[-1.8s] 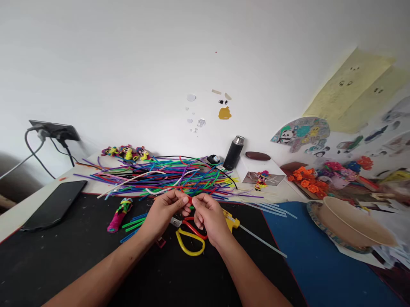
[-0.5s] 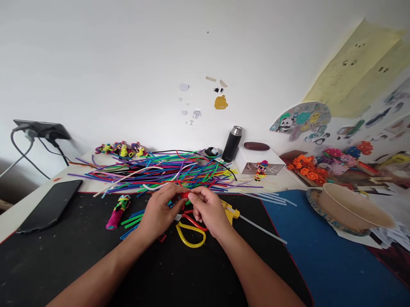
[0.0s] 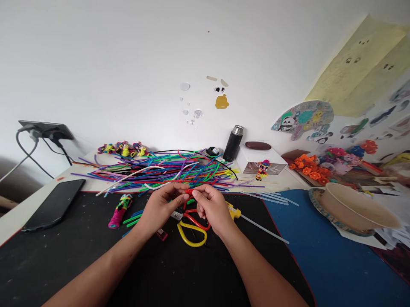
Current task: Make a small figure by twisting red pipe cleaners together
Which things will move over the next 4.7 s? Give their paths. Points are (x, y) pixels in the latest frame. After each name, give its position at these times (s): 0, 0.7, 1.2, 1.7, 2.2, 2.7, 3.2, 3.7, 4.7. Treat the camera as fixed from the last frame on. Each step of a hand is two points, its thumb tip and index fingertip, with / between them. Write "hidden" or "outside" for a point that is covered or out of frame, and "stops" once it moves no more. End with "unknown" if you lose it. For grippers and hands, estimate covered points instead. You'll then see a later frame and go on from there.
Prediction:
left hand: (190, 195)/(188, 190) (191, 193)/(190, 193) (188, 194)/(188, 198) (187, 194)/(189, 197) (189, 190)/(188, 195) (186, 189)/(188, 194) (188, 193)/(187, 196) (192, 194)/(190, 193) (192, 196)/(190, 200)

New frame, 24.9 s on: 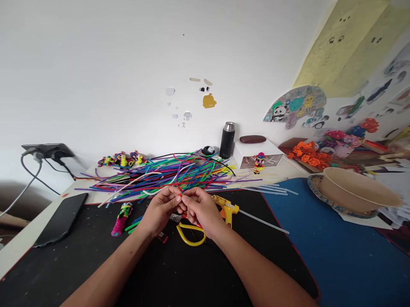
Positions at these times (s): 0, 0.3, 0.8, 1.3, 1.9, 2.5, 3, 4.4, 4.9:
left hand: (183, 197)/(181, 196) (185, 198)/(182, 196) (185, 198)/(182, 196) (185, 199)/(184, 190) (183, 200)/(185, 198) (184, 199)/(187, 192) (182, 197)/(187, 191) (182, 196)/(187, 192) (183, 196)/(186, 194)

